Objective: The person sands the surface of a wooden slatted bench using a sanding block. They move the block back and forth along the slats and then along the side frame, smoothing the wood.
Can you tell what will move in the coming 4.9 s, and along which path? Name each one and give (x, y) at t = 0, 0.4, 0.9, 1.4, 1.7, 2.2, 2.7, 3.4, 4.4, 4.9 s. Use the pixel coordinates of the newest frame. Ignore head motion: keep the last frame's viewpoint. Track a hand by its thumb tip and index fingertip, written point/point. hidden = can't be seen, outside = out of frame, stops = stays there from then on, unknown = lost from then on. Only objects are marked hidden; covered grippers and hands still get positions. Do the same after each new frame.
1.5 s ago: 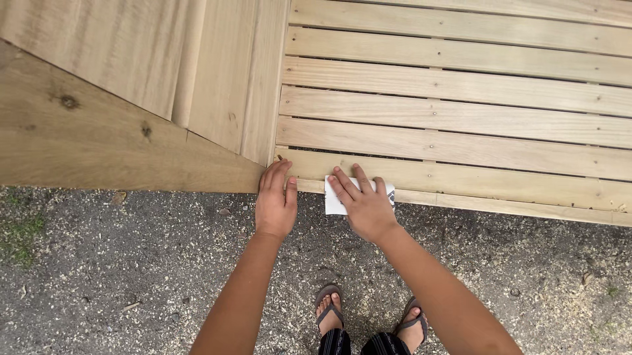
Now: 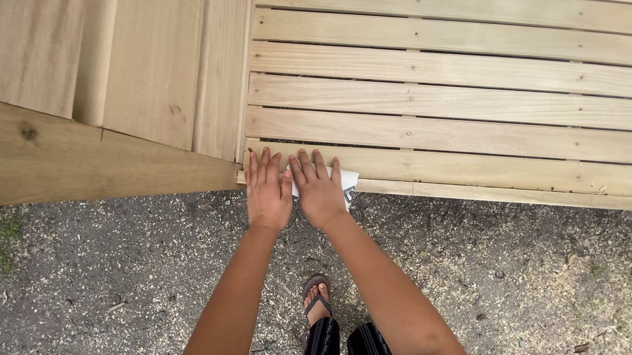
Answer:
orange sandpaper sheet with white backing: (322, 187) (488, 193) (461, 197) (426, 201) (577, 203) (493, 199) (510, 199) (496, 202) outside (539, 205)
left hand: (288, 171)/(277, 153) (330, 177)/(310, 152) (353, 175)/(337, 149) (399, 179)/(384, 152) (401, 176)/(385, 150) (435, 172)/(418, 144) (441, 171)/(433, 143) (445, 169)/(436, 140) (486, 169)/(470, 139) (486, 171)/(471, 138)
right hand: (307, 189)/(294, 157) (478, 198)/(481, 158) (457, 204)/(439, 169) (412, 201)/(407, 171) (565, 204)/(572, 172) (480, 202)/(473, 170) (500, 203)/(498, 168) (492, 213)/(478, 176) outside (528, 210)/(526, 178)

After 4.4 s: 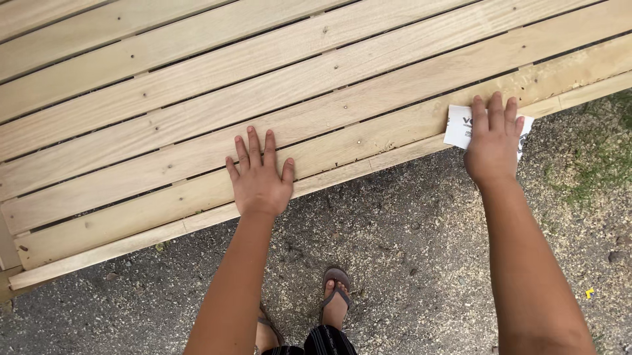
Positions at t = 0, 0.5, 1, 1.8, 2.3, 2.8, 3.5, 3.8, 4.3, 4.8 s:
orange sandpaper sheet with white backing: (487, 132) (369, 169) (360, 167) (281, 199) (270, 190) (241, 207) (199, 192) (35, 225) outside outside
left hand: (290, 159)/(269, 131) (290, 161)/(268, 131) (289, 159)/(270, 132) (245, 185)/(232, 159) (124, 240)/(97, 219) (101, 264)/(75, 240) (86, 260)/(74, 236) (24, 297)/outside unknown
right hand: (475, 144)/(476, 97) (363, 177)/(344, 148) (352, 172)/(341, 140) (266, 200)/(255, 167) (266, 201)/(253, 157) (238, 208)/(212, 172) (211, 209)/(176, 161) (17, 239)/(22, 191) unknown

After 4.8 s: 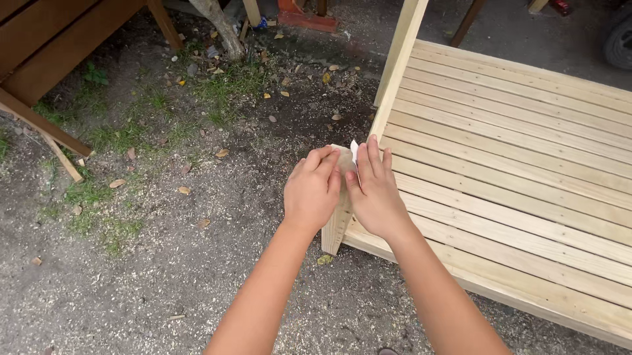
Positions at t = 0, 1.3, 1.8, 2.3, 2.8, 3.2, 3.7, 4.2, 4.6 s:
orange sandpaper sheet with white backing: (358, 158) (381, 97) (395, 118) (389, 133) (392, 160) (382, 196) (368, 214) (405, 221) (396, 231)
left hand: (335, 172)/(335, 153) (343, 114)/(349, 104) (324, 100)/(336, 93) (364, 91)/(377, 78) (400, 105)/(415, 93) (417, 138)/(428, 140) (418, 143)/(419, 150) (420, 140)/(412, 147) (422, 151)/(411, 157)
right hand: (346, 168)/(361, 139) (368, 94)/(397, 73) (380, 121)/(410, 100) (376, 132)/(408, 115) (378, 156)/(408, 145) (382, 158)/(419, 160) (387, 177)/(423, 195) (397, 198)/(425, 223) (391, 216)/(413, 251)

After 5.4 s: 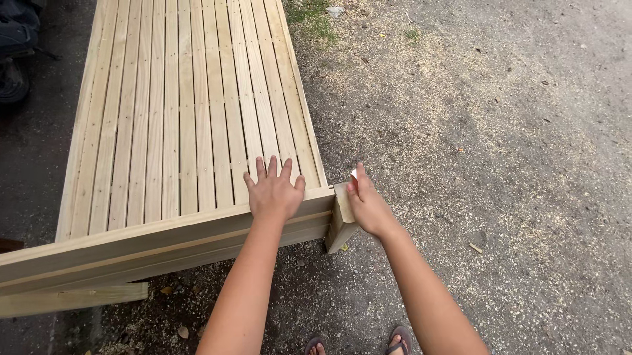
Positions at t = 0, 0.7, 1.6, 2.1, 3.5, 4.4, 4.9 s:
orange sandpaper sheet with white backing: (354, 177) (348, 173) (354, 188) (360, 213) (372, 222) (372, 221) (367, 212)
right hand: (350, 187)/(364, 167) (342, 182)/(354, 155) (323, 182)/(338, 154) (325, 214)/(332, 183) (339, 235)/(339, 210) (338, 228)/(337, 204) (339, 227)/(338, 203)

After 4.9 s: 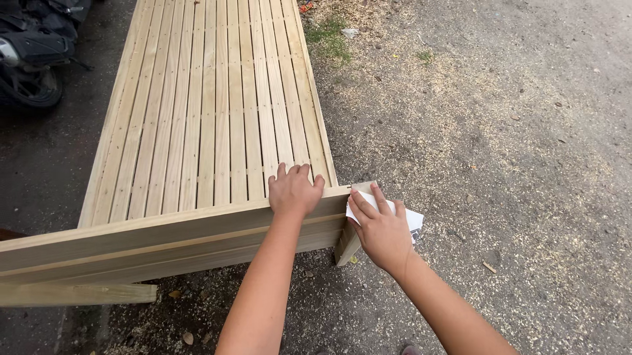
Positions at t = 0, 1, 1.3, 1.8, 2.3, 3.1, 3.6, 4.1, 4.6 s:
orange sandpaper sheet with white backing: (385, 214) (391, 219) (378, 196) (371, 188) (377, 194) (370, 179) (364, 182) (360, 186) (387, 180)
left hand: (318, 176)/(304, 166) (320, 176)/(306, 170) (319, 177)/(305, 173) (319, 177)/(305, 178) (318, 176)/(306, 179) (319, 178)/(305, 185) stops
right hand: (357, 228)/(356, 204) (354, 209)/(356, 182) (344, 190)/(349, 167) (355, 195)/(365, 172) (368, 194)/(379, 170) (365, 181)/(361, 188) (367, 183)/(352, 188) (373, 187)/(365, 192) (377, 183)/(363, 185)

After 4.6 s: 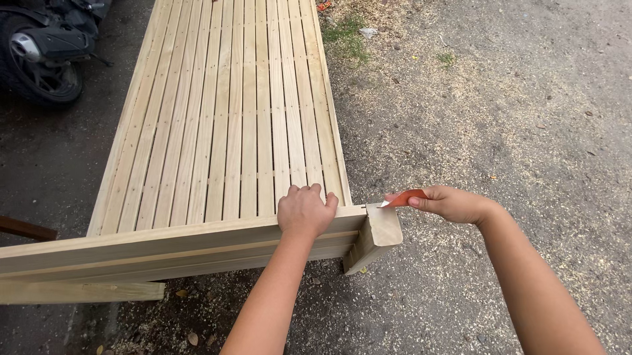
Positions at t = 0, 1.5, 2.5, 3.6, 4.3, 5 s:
orange sandpaper sheet with white backing: (404, 198) (407, 243) (397, 211) (385, 202) (401, 220) (403, 222)
right hand: (394, 200)/(378, 200) (368, 227)/(373, 197) (361, 194)/(372, 170) (371, 191)/(390, 169) (362, 210)/(366, 184) (364, 207)/(373, 181)

